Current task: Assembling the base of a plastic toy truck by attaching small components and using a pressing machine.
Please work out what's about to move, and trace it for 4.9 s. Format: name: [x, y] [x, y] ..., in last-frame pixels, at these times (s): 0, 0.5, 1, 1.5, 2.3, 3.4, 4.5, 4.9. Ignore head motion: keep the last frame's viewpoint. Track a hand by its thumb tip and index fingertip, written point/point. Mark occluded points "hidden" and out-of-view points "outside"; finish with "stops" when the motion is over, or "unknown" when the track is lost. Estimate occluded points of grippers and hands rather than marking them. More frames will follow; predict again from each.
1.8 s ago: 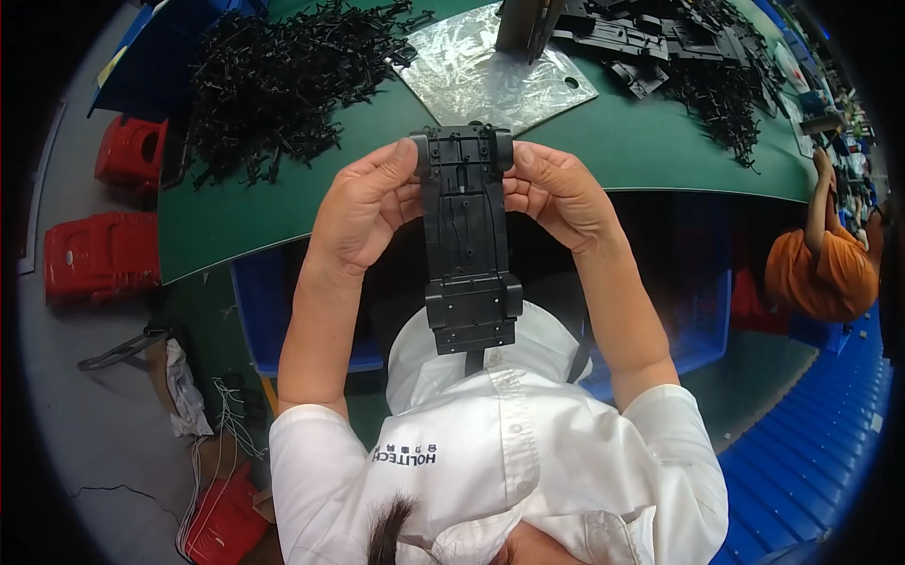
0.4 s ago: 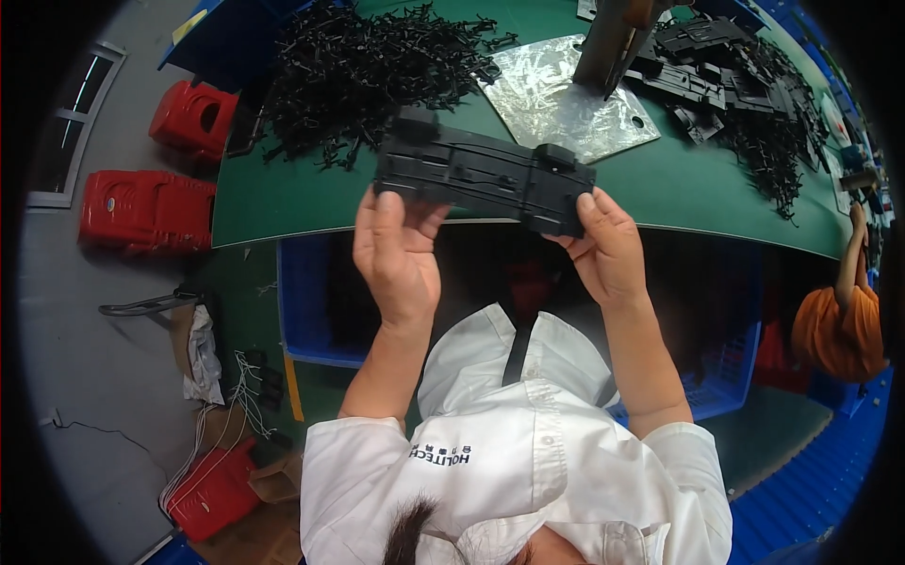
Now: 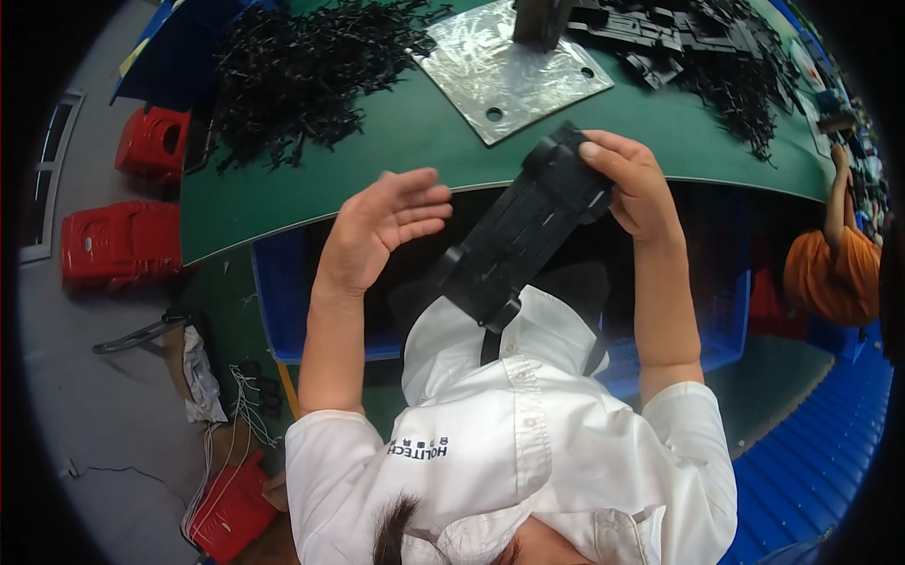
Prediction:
black plastic toy truck chassis: [523, 229] [462, 222] [449, 205] [452, 218] [431, 252] [499, 262] stops
small black plastic axle clip: hidden hidden hidden hidden [694, 120] [514, 211] [530, 223] [531, 225]
left hand: [381, 176]/[430, 177] [444, 219]/[445, 207] [423, 205]/[419, 202] [428, 205]/[437, 189] [397, 227]/[475, 198] [479, 239]/[520, 244] [493, 247]/[517, 253] [495, 252]/[517, 257]
right hand: [589, 146]/[566, 141] [658, 124]/[654, 118] [690, 86]/[695, 81] [743, 85]/[742, 81] [690, 122]/[694, 102] [557, 236]/[537, 222] [576, 241]/[560, 242] [572, 246]/[560, 244]

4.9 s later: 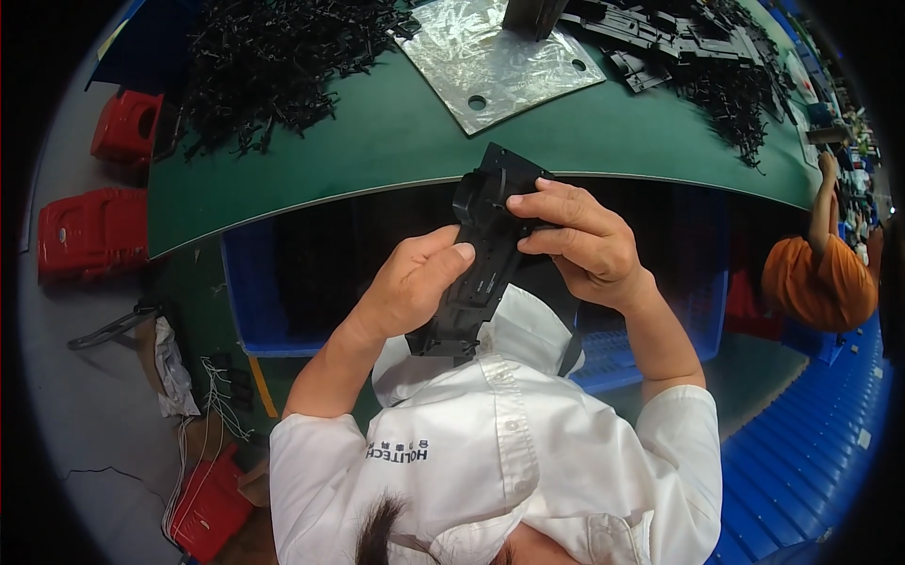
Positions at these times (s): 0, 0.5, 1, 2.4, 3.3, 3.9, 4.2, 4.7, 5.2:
black plastic toy truck chassis: [477, 258] [482, 261] [487, 254] [482, 257] [476, 264] [479, 258] [482, 260] [479, 245] [476, 232]
small black plastic axle clip: [506, 219] [506, 226] [502, 223] [497, 215] [488, 196] [487, 197] [492, 198] [500, 202] [492, 217]
left hand: [467, 247]/[490, 253] [491, 249]/[470, 273] [493, 254]/[469, 273] [473, 242]/[455, 274] [482, 238]/[484, 242] [481, 236]/[483, 242] [487, 238]/[487, 244] [492, 241]/[487, 237] [496, 243]/[487, 220]
right hand: [549, 243]/[537, 241] [538, 247]/[534, 217] [527, 232]/[525, 188] [507, 230]/[540, 184] [501, 215]/[527, 177] [510, 213]/[525, 176] [510, 212]/[526, 174] [524, 219]/[530, 166] [515, 226]/[537, 175]

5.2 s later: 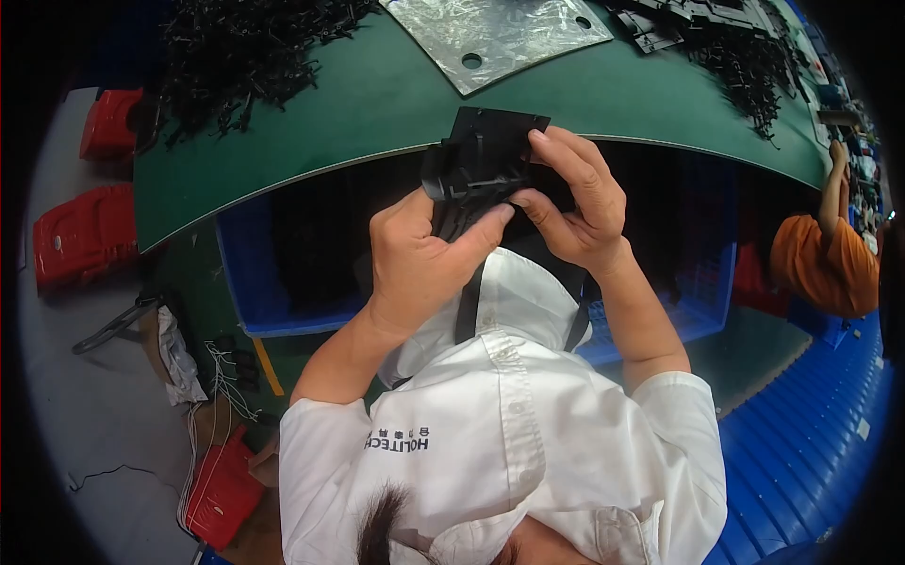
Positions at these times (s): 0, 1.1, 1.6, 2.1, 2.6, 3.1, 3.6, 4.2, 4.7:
black plastic toy truck chassis: [474, 201] [467, 200] [469, 191] [479, 192] [489, 182] [520, 152] [552, 193] [527, 216] [525, 223]
left hand: [496, 212]/[486, 187] [488, 207]/[483, 185] [485, 211]/[474, 192] [492, 213]/[485, 199] [494, 200]/[486, 188] [504, 211]/[502, 173] [539, 197]/[525, 166] [503, 145]/[507, 129] [496, 144]/[506, 131]
right hand: [517, 193]/[540, 137] [512, 194]/[527, 138] [521, 184]/[529, 154] [528, 185]/[539, 158] [529, 177]/[538, 155] [507, 183]/[548, 146] [607, 159]/[599, 138] [587, 146]/[565, 147] [585, 143]/[559, 144]

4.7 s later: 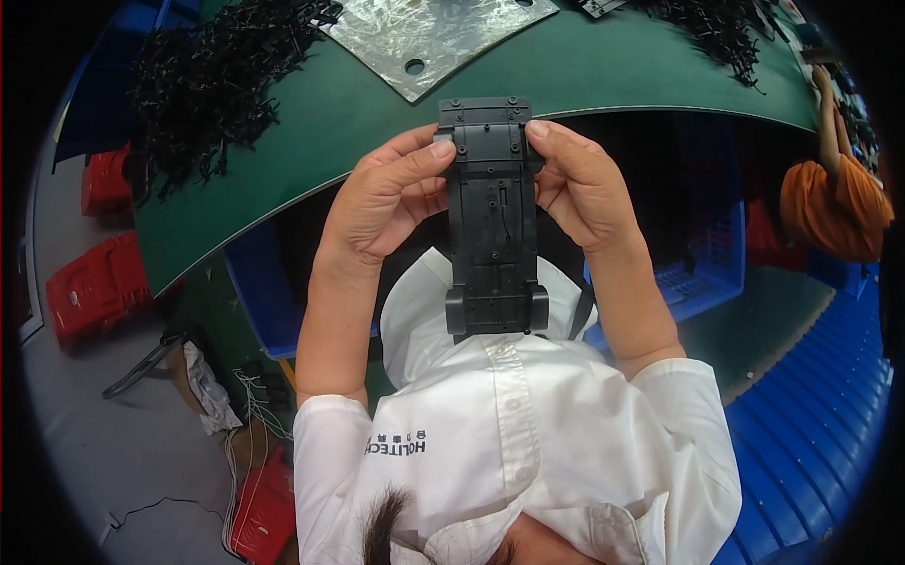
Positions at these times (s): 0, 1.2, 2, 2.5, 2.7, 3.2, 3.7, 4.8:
black plastic toy truck chassis: [492, 218] [485, 222] [468, 230] [466, 220] [470, 224] [499, 190] [514, 132] [500, 82]
left hand: [444, 145]/[461, 129] [434, 151]/[455, 132] [431, 154]/[454, 140] [431, 149]/[455, 130] [432, 148]/[455, 126] [439, 112]/[455, 94] [449, 41]/[476, 47] outside/[465, 13]
right hand: [540, 125]/[515, 131] [533, 136]/[507, 139] [520, 155]/[498, 150] [521, 153]/[499, 138] [525, 147]/[501, 133] [546, 89]/[508, 91] [551, 38]/[523, 48] [540, 1]/[505, 10]

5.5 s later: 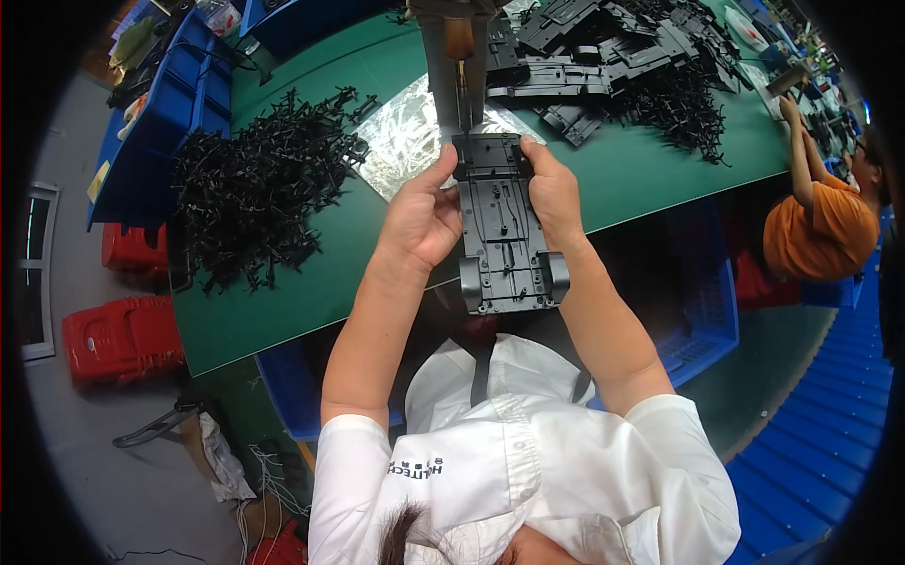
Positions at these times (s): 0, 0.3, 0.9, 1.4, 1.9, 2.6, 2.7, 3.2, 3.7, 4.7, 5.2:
black plastic toy truck chassis: [501, 220] [499, 219] [503, 214] [503, 211] [504, 208] [503, 206] [503, 206] [500, 208] [473, 233] [471, 228] [470, 223]
left hand: [446, 145]/[467, 152] [447, 144]/[468, 150] [447, 141]/[468, 148] [448, 139]/[468, 146] [449, 136]/[470, 145] [448, 137]/[469, 145] [448, 137]/[470, 147] [446, 141]/[465, 147] [417, 164]/[443, 163] [410, 157]/[438, 160] [410, 151]/[435, 154]

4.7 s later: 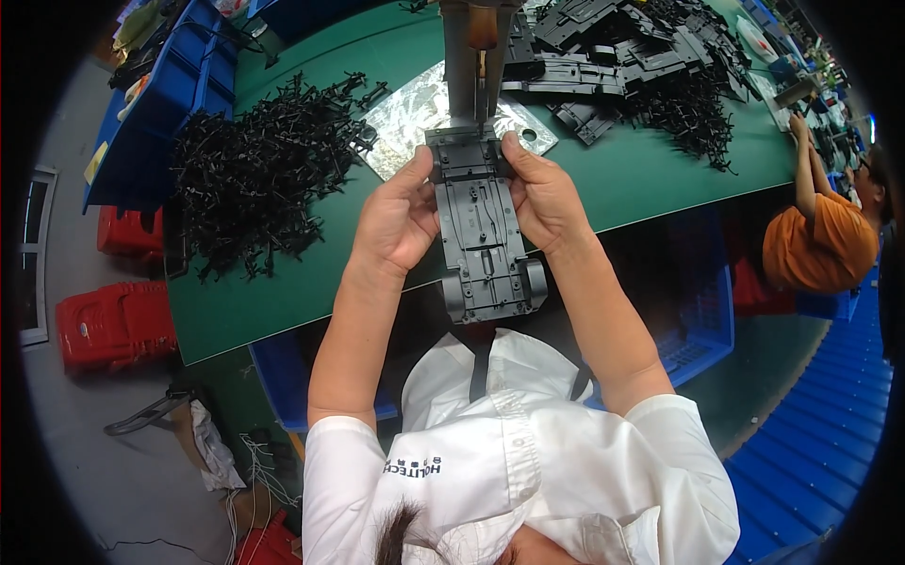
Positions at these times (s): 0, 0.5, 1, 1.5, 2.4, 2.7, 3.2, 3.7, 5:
black plastic toy truck chassis: [479, 223] [479, 218] [477, 212] [475, 209] [465, 192] [465, 186] [485, 245] [468, 269] [452, 301]
left hand: [421, 148]/[448, 151] [421, 141]/[445, 146] [419, 137]/[446, 143] [418, 137]/[445, 141] [412, 128]/[447, 138] [415, 130]/[448, 142] [427, 175]/[450, 171] [408, 211]/[429, 193] [436, 250]/[427, 220]
right hand: [512, 135]/[486, 144] [513, 129]/[486, 139] [512, 125]/[486, 134] [511, 122]/[484, 130] [506, 114]/[482, 130] [504, 116]/[483, 129] [516, 154]/[488, 162] [500, 181]/[468, 193] [475, 246]/[457, 220]

